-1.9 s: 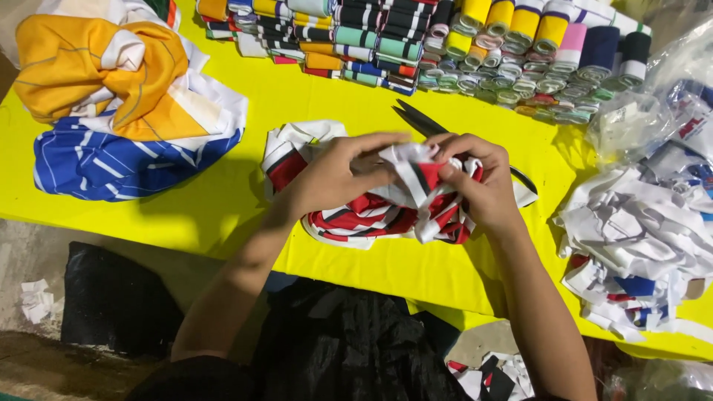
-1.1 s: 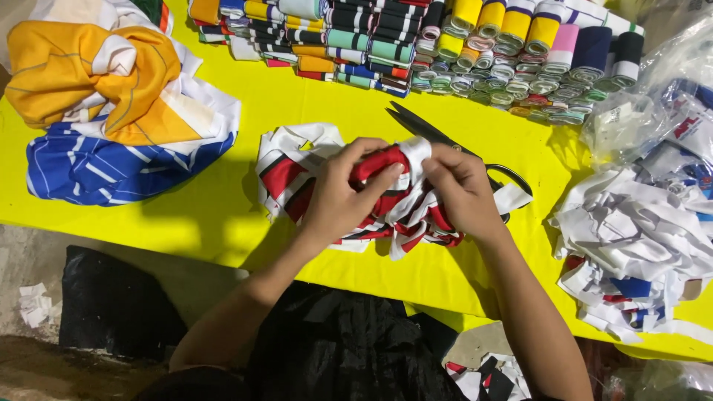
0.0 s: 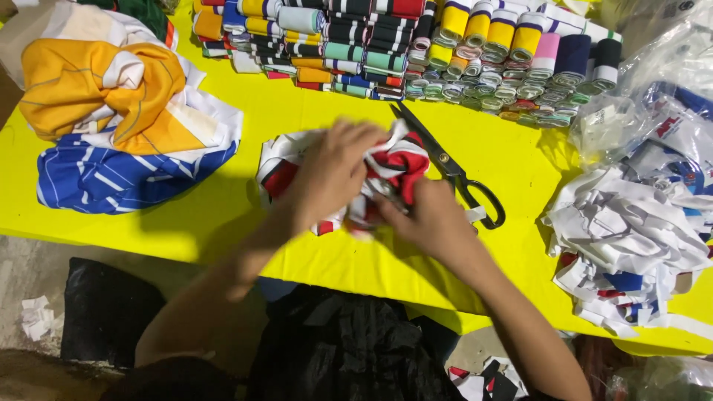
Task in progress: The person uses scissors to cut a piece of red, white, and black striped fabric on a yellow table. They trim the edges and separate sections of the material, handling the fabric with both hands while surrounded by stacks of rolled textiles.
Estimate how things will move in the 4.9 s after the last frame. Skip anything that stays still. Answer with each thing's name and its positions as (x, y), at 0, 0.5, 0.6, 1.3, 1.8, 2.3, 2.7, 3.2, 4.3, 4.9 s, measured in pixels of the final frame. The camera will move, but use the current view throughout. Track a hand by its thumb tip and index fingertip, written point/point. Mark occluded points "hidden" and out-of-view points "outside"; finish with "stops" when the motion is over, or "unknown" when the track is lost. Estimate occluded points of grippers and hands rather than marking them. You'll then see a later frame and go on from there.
red, white and black striped fabric: (356, 176) (315, 186) (312, 183) (334, 165) (331, 164) (310, 172) (298, 169) (369, 189) (330, 158) (306, 131)
left hand: (355, 163)/(386, 142) (377, 138)/(387, 154) (396, 144)/(401, 105) (326, 194)/(333, 193) (400, 226)/(398, 188) (365, 216)/(380, 234) (324, 213)/(303, 130) (381, 214)/(403, 210) (274, 175)/(269, 178) (310, 193)/(294, 169)
right hand: (370, 211)/(401, 212) (364, 190)/(399, 129) (378, 173)/(388, 173) (431, 131)/(420, 150) (404, 162)/(402, 184) (371, 154)/(363, 167) (355, 205)/(353, 197) (395, 136)/(369, 141) (367, 164)/(359, 147) (360, 184)/(356, 176)

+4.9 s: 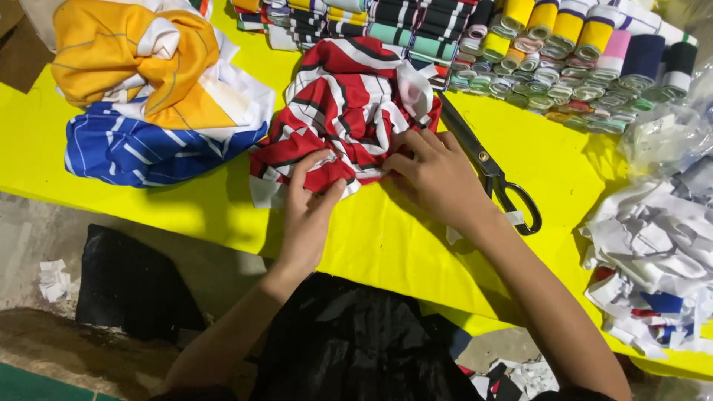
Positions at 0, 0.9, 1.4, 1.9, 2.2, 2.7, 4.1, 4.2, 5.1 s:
red, white and black striped fabric: (345, 117) (326, 118) (325, 119) (324, 121) (333, 124) (325, 125) (338, 125) stops
large black scissors: (485, 158) (485, 158) (485, 158) (485, 158) (485, 158) (485, 158) (485, 158) (485, 158) (511, 169)
left hand: (344, 183)/(329, 156) (267, 168)/(241, 160) (230, 157)/(218, 130) (386, 194)/(410, 227) (358, 164)/(372, 179) (304, 157)/(324, 139) (419, 156)/(422, 125) (419, 158)/(417, 126) (430, 165)/(421, 144)
right hand: (394, 178)/(391, 169) (413, 148)/(405, 124) (443, 120)/(438, 102) (403, 161)/(380, 116) (404, 184)/(406, 161) (403, 150)/(413, 165) (501, 198)/(515, 182) (497, 239)/(519, 212) (485, 234)/(505, 217)

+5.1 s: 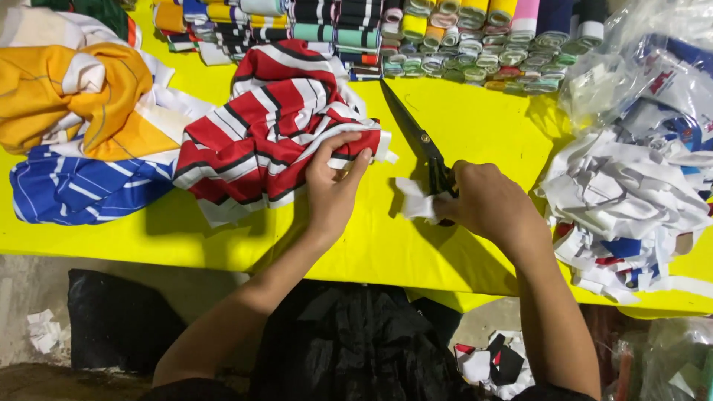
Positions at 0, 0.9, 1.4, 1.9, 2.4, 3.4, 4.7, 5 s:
red, white and black striped fabric: (276, 128) (254, 124) (250, 124) (253, 122) (256, 121) (248, 118) stops
large black scissors: (428, 143) (380, 184) (360, 186) (357, 173) (360, 169) (362, 167) stops
left hand: (370, 153)/(359, 135) (302, 119)/(289, 113) (286, 97)/(277, 95) (295, 95)/(279, 88) (302, 103)/(283, 92) (323, 119)/(291, 100) (328, 124)/(293, 98) (330, 124)/(295, 100)
right hand: (441, 211)/(459, 191) (479, 244)/(420, 236) (442, 250)/(410, 239) (417, 234)/(405, 226) (398, 240)/(396, 235) (392, 239)/(393, 232) (393, 236)/(400, 232) (393, 245)/(399, 233)

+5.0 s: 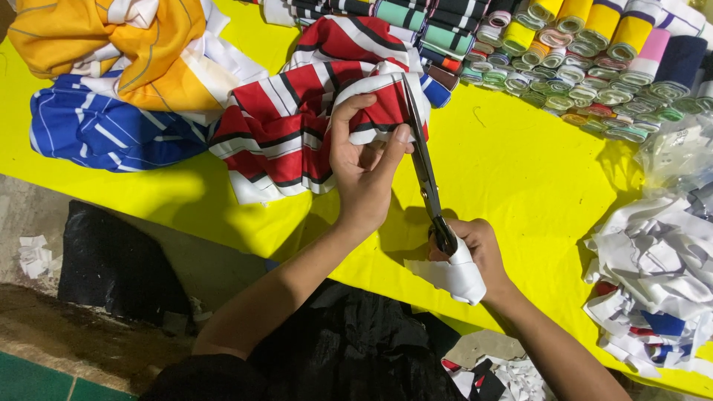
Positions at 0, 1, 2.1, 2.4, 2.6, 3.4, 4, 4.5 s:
left hand: (407, 135)/(373, 97) (413, 139)/(377, 97) (415, 143)/(377, 100) (416, 144)/(378, 100) (416, 144)/(379, 102) (417, 148)/(380, 103) (418, 151)/(381, 105) (420, 153)/(382, 105)
right hand: (427, 269)/(434, 257) (430, 263)/(433, 254) (432, 250)/(441, 258) (430, 251)/(438, 257) (431, 251)/(440, 256) (431, 260)/(439, 256) (428, 250)/(436, 256) (432, 262)/(442, 256)

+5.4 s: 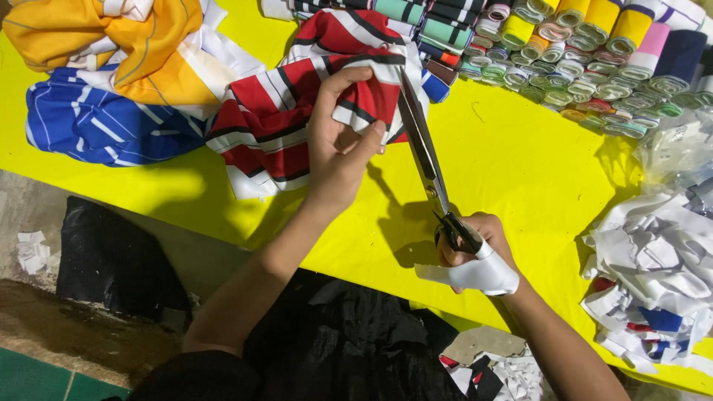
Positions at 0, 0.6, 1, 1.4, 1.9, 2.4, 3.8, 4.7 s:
large black scissors: (435, 187) (424, 182) (433, 185) (435, 188) (431, 173) (437, 173) (433, 175) (438, 181)
left hand: (384, 127)/(367, 79) (358, 79)/(361, 46) (366, 95)/(372, 65) (374, 112)/(380, 72) (379, 116)/(388, 63) (383, 94)/(368, 59) (384, 113)/(383, 60) (382, 128)/(388, 60)
right hand: (454, 267)/(452, 263) (445, 265)/(447, 262) (467, 260)/(460, 257) (452, 249)/(463, 258) (446, 238)/(458, 244) (449, 239)/(462, 241) (464, 247)/(456, 243) (461, 250)/(458, 246)

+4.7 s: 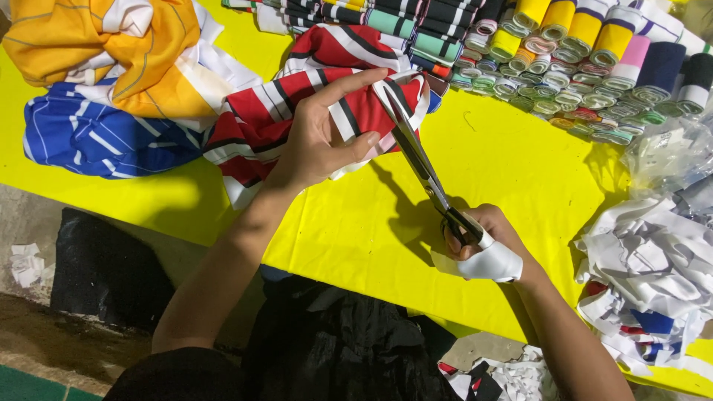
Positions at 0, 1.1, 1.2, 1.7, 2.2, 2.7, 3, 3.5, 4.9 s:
large black scissors: (432, 187) (435, 187) (434, 187) (435, 188) (437, 186) (462, 178) (451, 185) (429, 192) (426, 192)
left hand: (376, 137)/(380, 72) (377, 138)/(381, 66) (377, 137)/(382, 67) (378, 141)/(384, 67) (376, 118)/(367, 57) (410, 179)/(408, 108) (412, 159)/(406, 155) (391, 125)/(383, 103) (388, 126)/(390, 127)
right hand: (456, 255)/(453, 251) (444, 245)/(455, 252) (443, 246)/(455, 251) (447, 253)/(457, 256) (446, 242)/(456, 253) (475, 235)/(474, 246) (466, 243)/(470, 251) (435, 246)/(449, 258) (440, 258)/(442, 260)

